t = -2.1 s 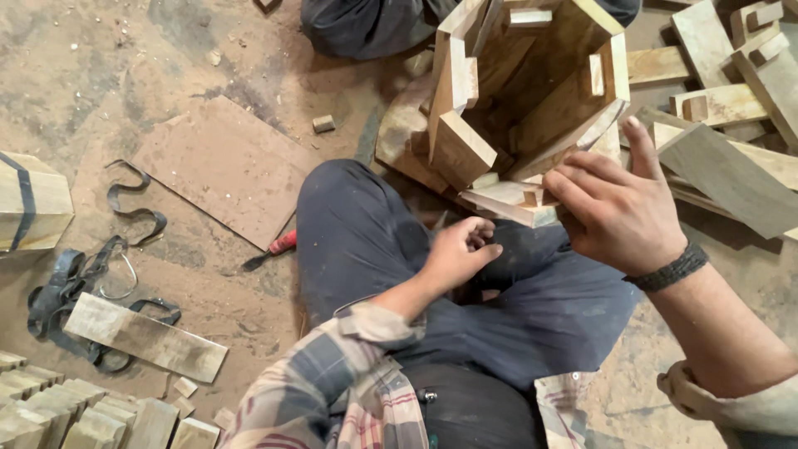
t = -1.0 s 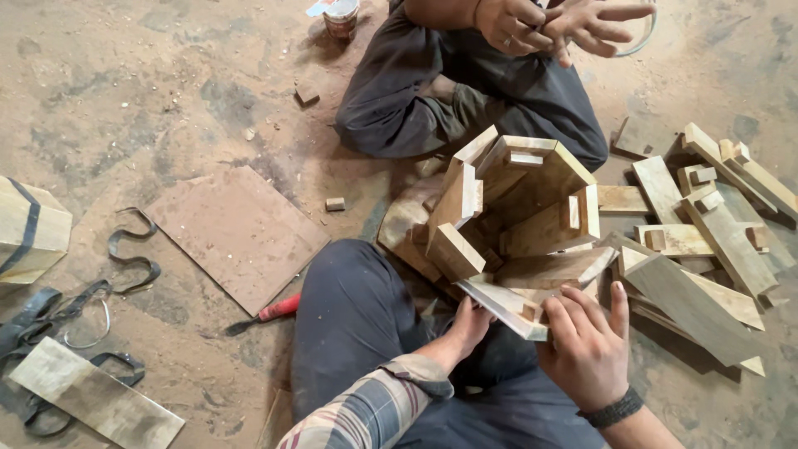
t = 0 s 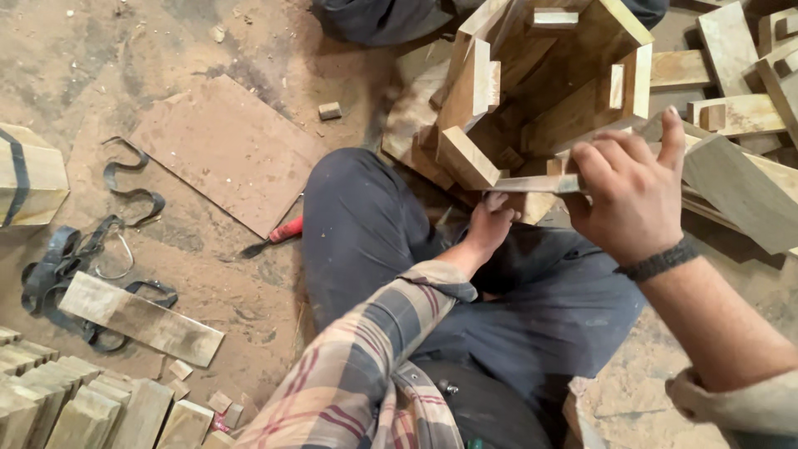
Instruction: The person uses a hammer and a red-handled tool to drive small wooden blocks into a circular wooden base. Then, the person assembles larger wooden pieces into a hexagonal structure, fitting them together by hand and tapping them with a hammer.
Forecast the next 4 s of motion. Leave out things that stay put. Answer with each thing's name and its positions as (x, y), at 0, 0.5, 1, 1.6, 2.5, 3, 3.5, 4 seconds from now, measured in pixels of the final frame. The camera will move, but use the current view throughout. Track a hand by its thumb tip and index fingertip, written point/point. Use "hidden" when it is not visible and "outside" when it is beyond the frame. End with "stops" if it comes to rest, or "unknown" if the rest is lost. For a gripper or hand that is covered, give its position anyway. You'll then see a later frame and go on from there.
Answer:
wooden plank with small blocks: (534, 186) (523, 181) (532, 171) (546, 169) (556, 164) (558, 162) (522, 175) (536, 157)
bevelled wooden plank: (601, 137) (660, 159) (660, 161) (596, 158) (598, 129) stops
left hand: (515, 208)/(514, 190) (473, 193)/(443, 138) (500, 172)/(525, 142) (491, 176)/(524, 157) (503, 162)/(543, 145) (514, 167)/(548, 142) (508, 166)/(529, 152) (499, 151)/(525, 136)
right hand: (578, 182)/(579, 166) (545, 168)/(545, 152) (535, 169)/(551, 116) (664, 106)/(709, 53) (649, 28)/(627, 10) (624, 32)/outside (549, 79)/(563, 34) (766, 283)/(738, 263)

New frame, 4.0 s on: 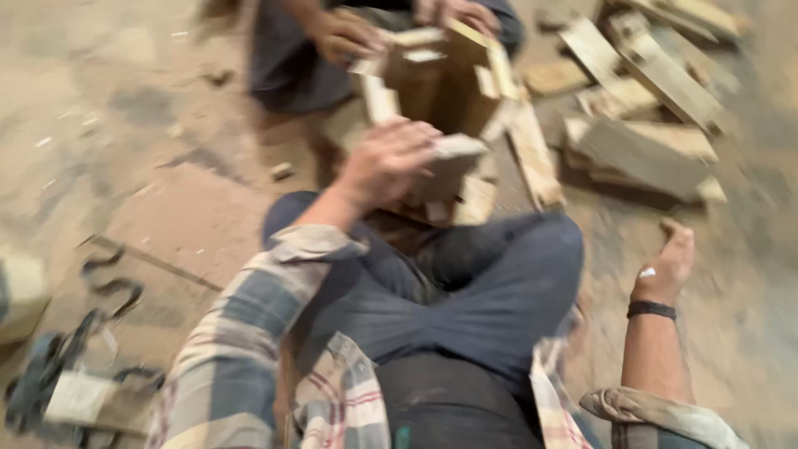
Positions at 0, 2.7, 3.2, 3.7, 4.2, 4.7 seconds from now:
hammer with wooden handle: hidden hidden hidden (679, 252) (582, 228) (525, 171)
left hand: (419, 166)/(435, 147) (514, 324)/(549, 313) (458, 155)/(454, 163) (387, 155)/(373, 173) (425, 180)/(430, 154) (419, 163)/(428, 147)

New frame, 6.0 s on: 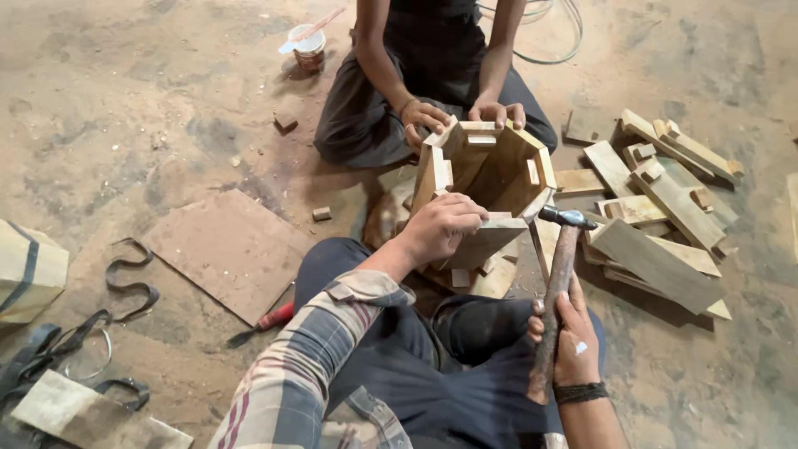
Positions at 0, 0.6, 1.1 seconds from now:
left hand: (466, 227)/(474, 227) (506, 243)/(536, 212) (516, 224)/(543, 210)

